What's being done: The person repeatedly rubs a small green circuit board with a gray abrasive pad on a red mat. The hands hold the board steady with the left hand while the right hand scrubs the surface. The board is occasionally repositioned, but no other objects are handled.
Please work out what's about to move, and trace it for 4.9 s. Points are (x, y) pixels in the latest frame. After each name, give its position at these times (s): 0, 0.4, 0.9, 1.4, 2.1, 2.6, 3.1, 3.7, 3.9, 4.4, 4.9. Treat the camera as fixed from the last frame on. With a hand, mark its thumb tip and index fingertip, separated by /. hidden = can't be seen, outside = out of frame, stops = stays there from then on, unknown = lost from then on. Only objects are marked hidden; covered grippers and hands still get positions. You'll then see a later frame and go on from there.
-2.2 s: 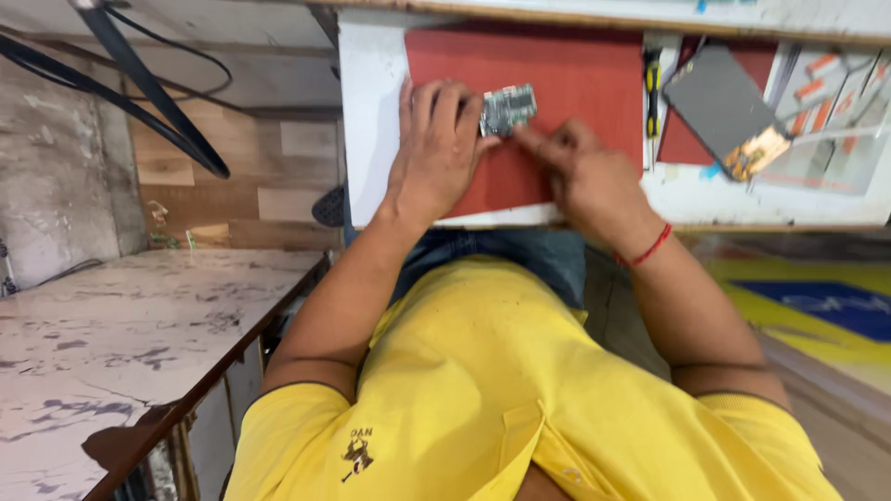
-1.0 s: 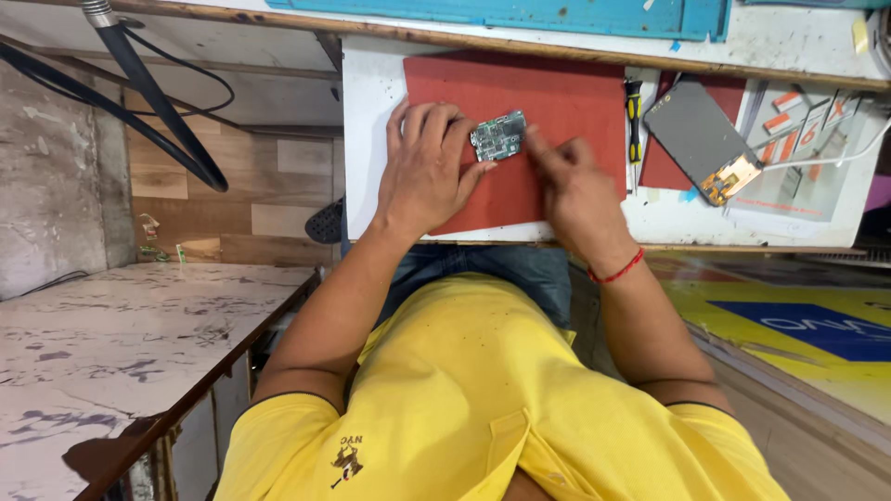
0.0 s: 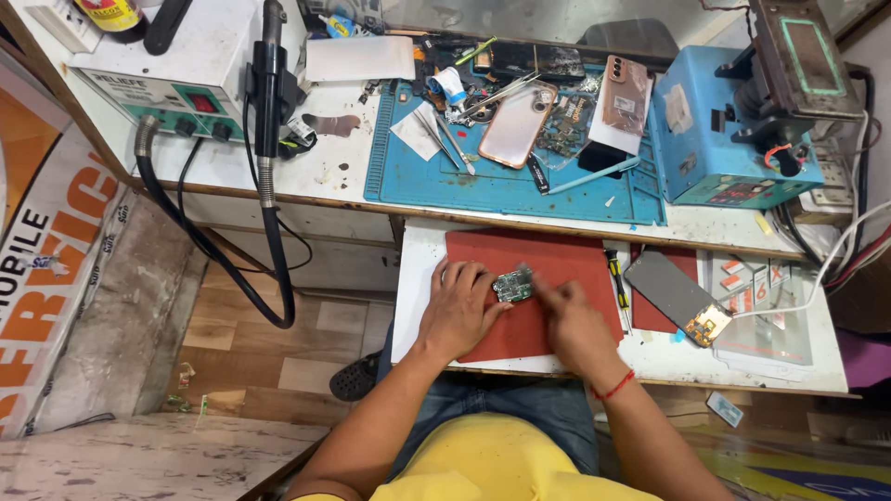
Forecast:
small gray scrubbing brush: (522, 274) (515, 285) (508, 286) (512, 288) (508, 294) (507, 288) (508, 288) (528, 265) (515, 280) (518, 274) (523, 261)

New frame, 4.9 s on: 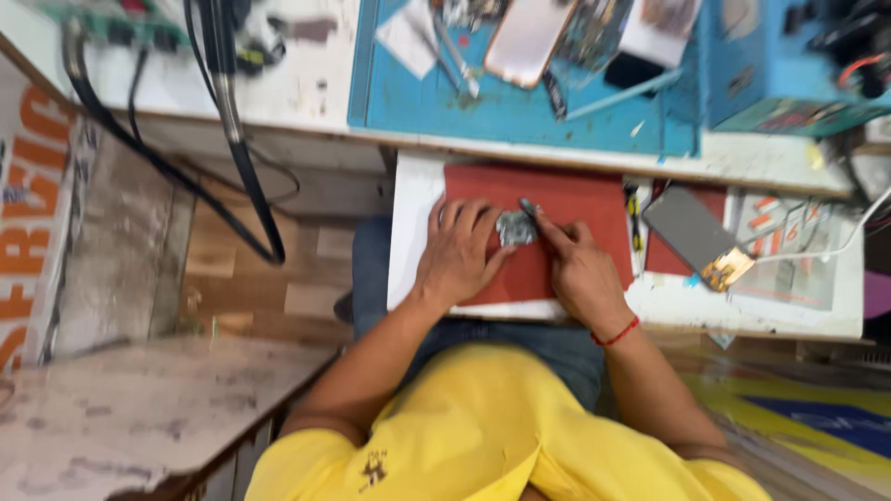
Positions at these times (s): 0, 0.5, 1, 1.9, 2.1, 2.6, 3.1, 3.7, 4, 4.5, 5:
small gray scrubbing brush: (528, 207) (520, 216) (525, 206) (517, 225) (507, 233) (509, 232) (514, 227) (509, 230) (521, 222) (530, 208) (521, 230)
right hand: (555, 265)/(531, 225) (548, 268)/(520, 230) (549, 253)/(532, 222) (551, 267)/(527, 234) (544, 262)/(520, 231) (546, 263)/(522, 231) (547, 269)/(519, 236) (554, 265)/(525, 230) (560, 266)/(530, 231) (576, 244)/(540, 221) (581, 250)/(544, 225)

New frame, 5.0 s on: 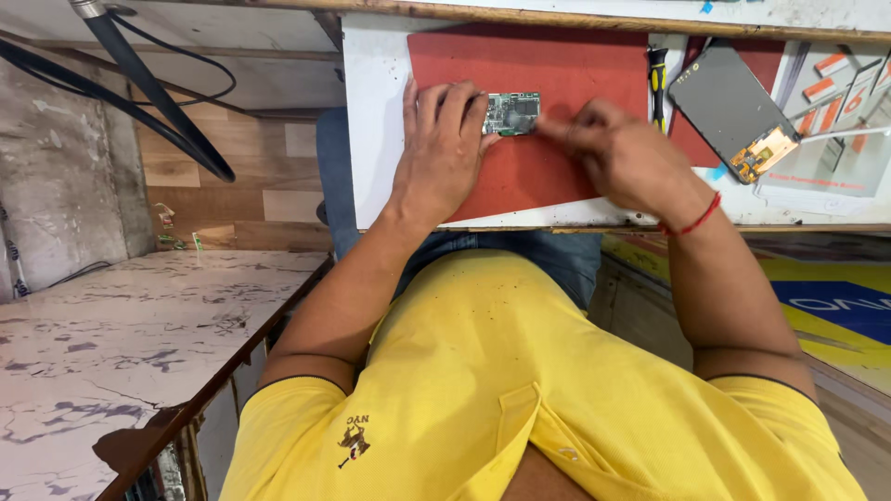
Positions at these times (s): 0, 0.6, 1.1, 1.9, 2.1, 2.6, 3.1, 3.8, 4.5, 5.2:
small gray scrubbing brush: (517, 120) (532, 99) (525, 103) (501, 118) (506, 124) (518, 112) (508, 125) (536, 87) (526, 100) (510, 118)
left hand: (497, 141)/(483, 96) (509, 156)/(480, 107) (508, 152)/(482, 100) (505, 148)/(488, 98) (508, 152)/(488, 102) (512, 154)/(491, 108) (510, 151)/(491, 104) stops
right hand: (591, 140)/(545, 111) (565, 148)/(541, 108) (573, 158)/(542, 105) (557, 169)/(523, 119) (563, 164)/(531, 109) (568, 156)/(540, 107) (563, 163)/(532, 117) (567, 159)/(542, 110) (566, 163)/(535, 116) (557, 161)/(531, 116)

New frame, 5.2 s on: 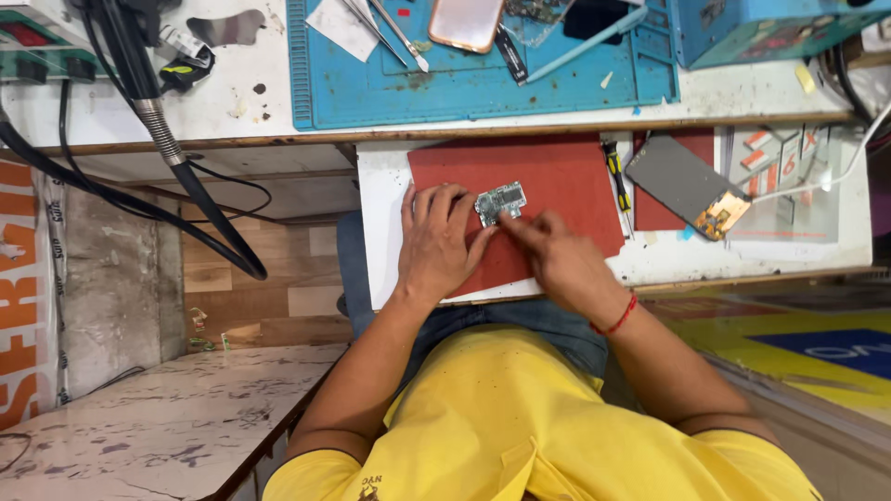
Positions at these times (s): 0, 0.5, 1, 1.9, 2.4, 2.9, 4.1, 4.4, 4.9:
small gray scrubbing brush: (491, 209) (492, 213) (486, 208) (501, 195) (500, 199) (488, 210) (502, 189) (487, 209) (479, 211)

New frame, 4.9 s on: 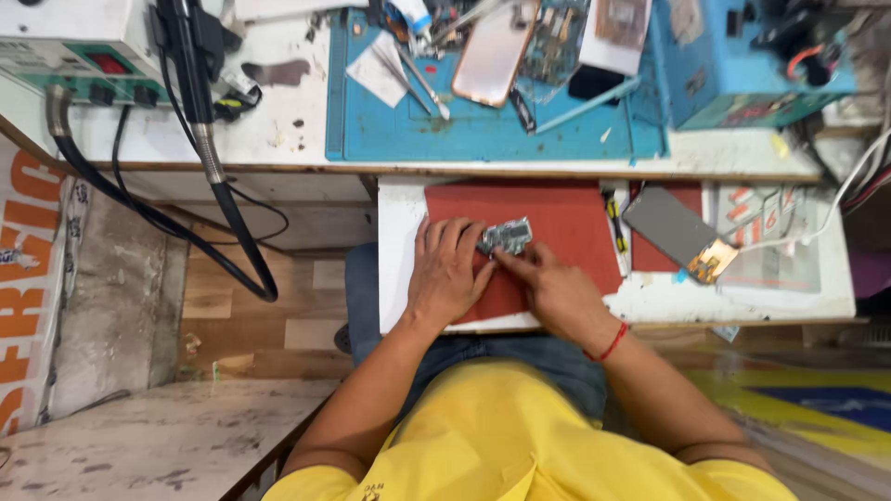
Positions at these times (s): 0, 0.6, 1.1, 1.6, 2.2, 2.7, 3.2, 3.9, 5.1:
small gray scrubbing brush: (487, 245) (515, 214) (513, 220) (504, 216) (490, 239) (494, 241) (493, 240) (495, 237) (506, 234)
right hand: (533, 275)/(502, 242) (548, 268)/(520, 235) (545, 269)/(520, 234) (544, 271)/(515, 233) (546, 269)/(511, 238) (551, 273)/(515, 241) (539, 271)/(509, 238) (542, 264)/(513, 235) (552, 264)/(522, 234)

